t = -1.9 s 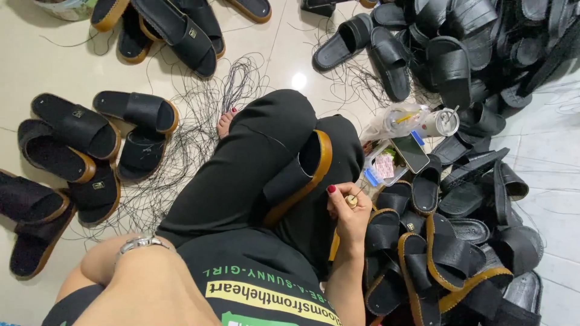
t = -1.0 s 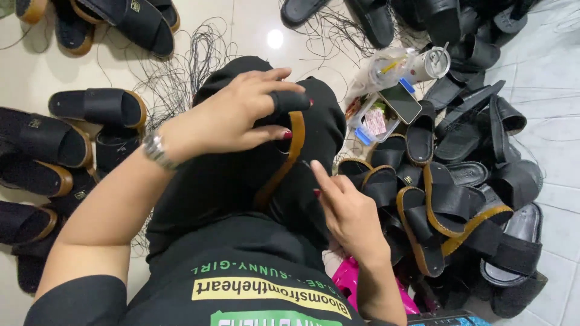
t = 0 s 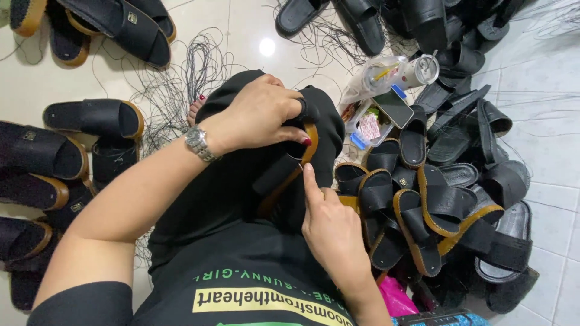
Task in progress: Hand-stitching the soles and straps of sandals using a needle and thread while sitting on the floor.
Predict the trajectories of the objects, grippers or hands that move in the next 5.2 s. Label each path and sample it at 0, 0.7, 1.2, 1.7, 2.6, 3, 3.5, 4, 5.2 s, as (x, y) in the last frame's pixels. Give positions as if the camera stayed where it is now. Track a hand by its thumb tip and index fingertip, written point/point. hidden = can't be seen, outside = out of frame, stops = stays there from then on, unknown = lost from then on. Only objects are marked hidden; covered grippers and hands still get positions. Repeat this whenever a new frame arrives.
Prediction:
black slide sandal with tan sole: (288, 168) (283, 161) (283, 161) (283, 161) (283, 161) (283, 161) (283, 161) (283, 161) (277, 173)
wooden-handled stitching awl: (312, 188) (292, 188) (291, 206) (315, 218) (320, 200) (527, 229) (314, 203) (310, 198) (303, 183)
black stitching thread: (294, 158) (278, 159) (277, 180) (284, 182) (278, 168) (271, 161) (285, 179) (230, 137) (278, 166)
left hand: (304, 143)/(284, 124) (275, 151)/(247, 141) (260, 182)/(270, 174) (257, 168)/(274, 156) (265, 162)/(256, 164) (132, 81)/(126, 75) (277, 169)/(260, 187) (200, 92)/(173, 82) (298, 155)/(273, 127)
right hand: (314, 201)/(306, 164) (286, 191)/(313, 152) (284, 209)/(307, 179) (328, 242)/(325, 210) (316, 190)/(311, 177) (505, 198)/(533, 202) (292, 190)/(291, 190) (312, 212)/(300, 182) (298, 188)/(290, 170)

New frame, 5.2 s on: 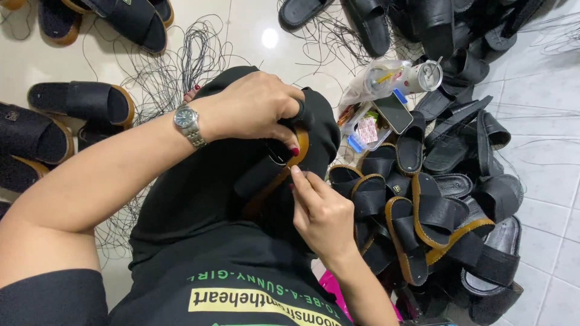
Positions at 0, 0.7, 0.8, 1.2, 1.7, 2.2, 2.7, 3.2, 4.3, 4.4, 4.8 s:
black slide sandal with tan sole: (275, 170) (282, 165) (282, 165) (282, 165) (282, 165) (282, 165) (282, 165) (282, 165) (290, 175) (283, 166) (272, 176)
wooden-handled stitching awl: (301, 181) (299, 202) (295, 201) (323, 220) (329, 202) (331, 208) (310, 200) hidden (311, 169) (311, 172) (293, 155)
black stitching thread: (276, 162) (278, 180) (278, 179) (287, 182) (286, 179) (289, 187) (283, 174) (273, 166) hidden hidden hidden
left hand: (296, 152)/(273, 122) (261, 180)/(273, 175) (263, 173)/(266, 168) (265, 172)/(271, 167) (259, 164)/(262, 160) (269, 185)/(268, 161) (261, 166)/(255, 168) (212, 147)/(212, 150) (243, 196)/(222, 203) (253, 198)/(239, 205) (249, 201)/(238, 203)
right hand: (296, 186)/(288, 167) (290, 203)/(298, 187) (287, 201)/(295, 186) (333, 242)/(327, 203) (301, 198)/(301, 200) (298, 210)/(301, 208) (306, 187)/(302, 174) (385, 186)/(393, 165) (299, 150)/(321, 110) (297, 151)/(317, 111) (286, 146)/(297, 107)

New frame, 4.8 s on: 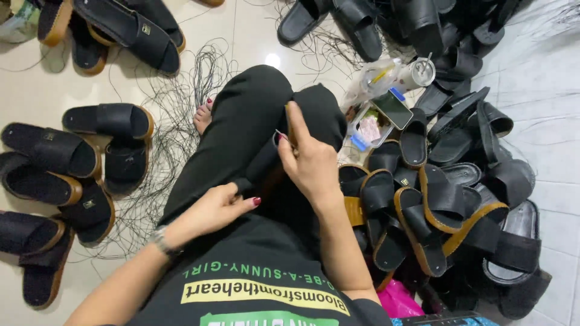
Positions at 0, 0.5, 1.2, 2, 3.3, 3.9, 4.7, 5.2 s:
black slide sandal with tan sole: (270, 161) (253, 158) (253, 158) (238, 185) (240, 158) stops
wooden-handled stitching awl: (292, 148) (328, 166) (319, 187) (302, 208) (289, 196) (281, 205) (307, 210) (298, 219)
black stitching thread: hidden (196, 168) (247, 192) (258, 186) (256, 180) (260, 193) (274, 203) (259, 193)
left hand: (255, 198)/(246, 201) (126, 174)/(148, 172) (170, 157)/(152, 147) (265, 167)/(267, 152) (228, 192)/(217, 192) (243, 190)/(243, 187) (258, 195)/(263, 163) (233, 202)/(234, 195)
right hand: (285, 140)/(292, 102) (331, 187)/(333, 179) (339, 194)/(336, 187) (299, 221)/(282, 184) (285, 206)/(283, 184) (279, 207)/(277, 194) (278, 213)/(280, 213) (274, 214)/(266, 202)

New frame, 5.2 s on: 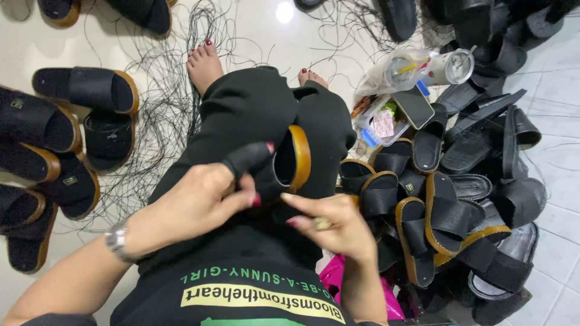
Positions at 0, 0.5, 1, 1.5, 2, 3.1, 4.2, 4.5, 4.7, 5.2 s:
black slide sandal with tan sole: (284, 172) (284, 172) (284, 172) (284, 172) (284, 172) (277, 188) (285, 172) stops
wooden-handled stitching awl: (322, 224) (545, 302) (319, 209) (297, 258) (328, 200) (317, 200) (341, 220) (325, 205) (326, 204) (312, 194)
black stitching thread: (279, 188) (266, 168) (291, 189) (274, 215) (244, 163) (272, 175) (292, 194) (281, 187) (240, 165) (236, 163)
left hand: (253, 199)/(253, 190) (42, 49)/(32, 51) (270, 186)/(280, 203) (272, 176)/(285, 194) (103, 77)/(73, 62) (298, 162)/(283, 138) (269, 195)/(278, 191) (263, 190)/(273, 182) (264, 201)/(273, 193) (259, 200)/(269, 191)
right hand: (295, 215)/(288, 201) (543, 269)/(574, 284) (296, 200)/(296, 203) (278, 248)/(273, 234) (322, 207)/(308, 179) (313, 211)/(304, 189) (354, 253)/(336, 205) (326, 220)/(314, 187) (324, 216)/(309, 183) (307, 199)/(307, 174)

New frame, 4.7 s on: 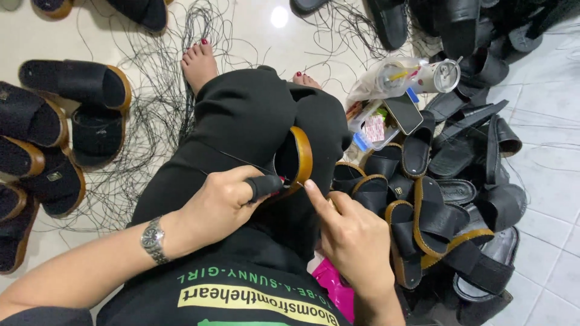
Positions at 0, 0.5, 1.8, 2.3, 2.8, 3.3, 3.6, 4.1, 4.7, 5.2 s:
black slide sandal with tan sole: (288, 170) (288, 170) (288, 170) (288, 170) (288, 170) (288, 170) (292, 165) (282, 157) (287, 167) (287, 167)
wooden-handled stitching awl: (328, 202) (314, 192) (340, 211) (330, 230) (326, 235) (515, 243) (322, 157) (319, 138) (323, 200) (284, 264)
black stitching thread: (245, 161) (241, 158) (312, 191) (290, 196) (296, 219) (280, 161) (287, 171) (287, 171) (292, 194) (269, 222)
left hand: (265, 197)/(275, 190) (260, 196)/(270, 188) (289, 185)/(292, 142) (253, 198)/(257, 191) (257, 221)/(289, 181) (141, 143)/(127, 136) (272, 221)/(282, 197) (264, 194)/(252, 189) (290, 167)/(264, 183) (270, 173)/(277, 192)
right hand: (325, 214)/(311, 180) (309, 197)/(310, 172) (314, 209)/(317, 216) (307, 219)/(294, 208) (299, 222)/(291, 205) (502, 204)/(540, 203) (312, 141)/(316, 111) (303, 130)/(305, 104) (298, 184)/(297, 190) (278, 254)/(270, 240)

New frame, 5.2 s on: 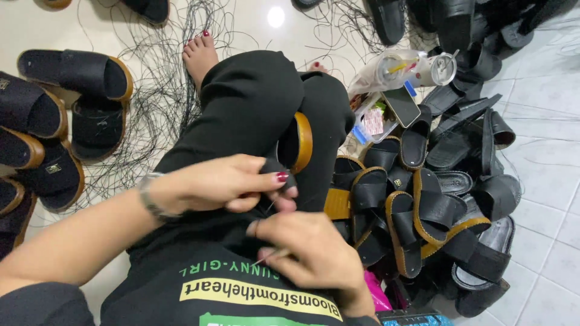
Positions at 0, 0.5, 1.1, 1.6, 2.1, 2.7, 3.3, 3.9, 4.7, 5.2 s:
black slide sandal with tan sole: (288, 156) (288, 156) (281, 167) (282, 167) (281, 161) stops
wooden-handled stitching awl: (285, 253) (327, 187) (326, 196) (317, 192) (313, 193) (317, 204) (326, 205) (339, 208) (323, 205) (319, 198)
black stitching thread: (271, 206) (246, 153) (267, 165) (267, 165) (268, 167) (283, 187) (290, 188) (282, 189) (276, 178) (288, 177)
left hand: (271, 163)/(277, 183) (162, 73)/(134, 58) (300, 145)/(293, 127) (297, 149)/(287, 127) (250, 183)/(243, 181) (264, 186)/(275, 180) (275, 182)/(279, 144) (255, 183)/(257, 171) (246, 181)/(238, 179) (278, 143)/(289, 154)
right hand: (279, 243)/(270, 229) (322, 194)/(308, 164) (323, 208)/(312, 167) (315, 204)/(304, 178) (308, 199)/(309, 178) (319, 220)/(306, 185) (295, 204)/(298, 204) (315, 206)/(307, 200) (316, 194)/(323, 172) (294, 192)/(294, 196)

